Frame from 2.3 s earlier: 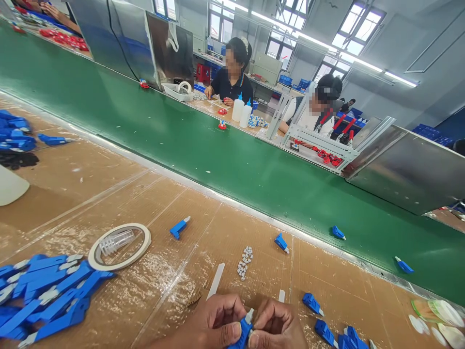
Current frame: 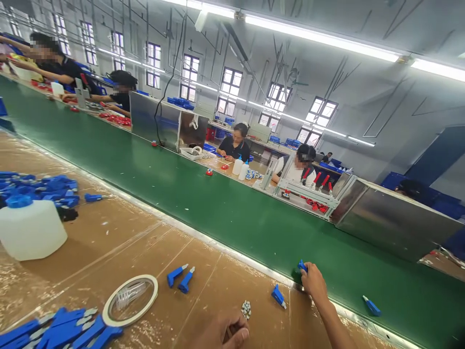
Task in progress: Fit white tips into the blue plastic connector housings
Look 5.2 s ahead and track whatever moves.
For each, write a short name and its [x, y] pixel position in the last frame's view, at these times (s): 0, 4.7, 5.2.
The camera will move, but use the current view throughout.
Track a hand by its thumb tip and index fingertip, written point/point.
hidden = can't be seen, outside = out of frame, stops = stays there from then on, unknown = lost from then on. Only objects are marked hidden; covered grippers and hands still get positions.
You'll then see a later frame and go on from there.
blue plastic connector housing: [303, 267] outside outside
left hand: [251, 331]/[246, 339] outside outside

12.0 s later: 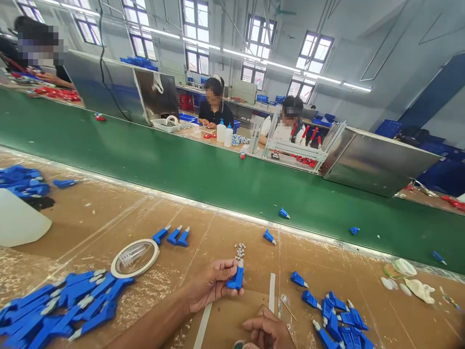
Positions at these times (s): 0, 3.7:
blue plastic connector housing: [237, 277] [228, 266]
left hand: [241, 268]/[239, 275] [230, 263]/[230, 261]
right hand: outside/[237, 330] [254, 253]/[247, 253]

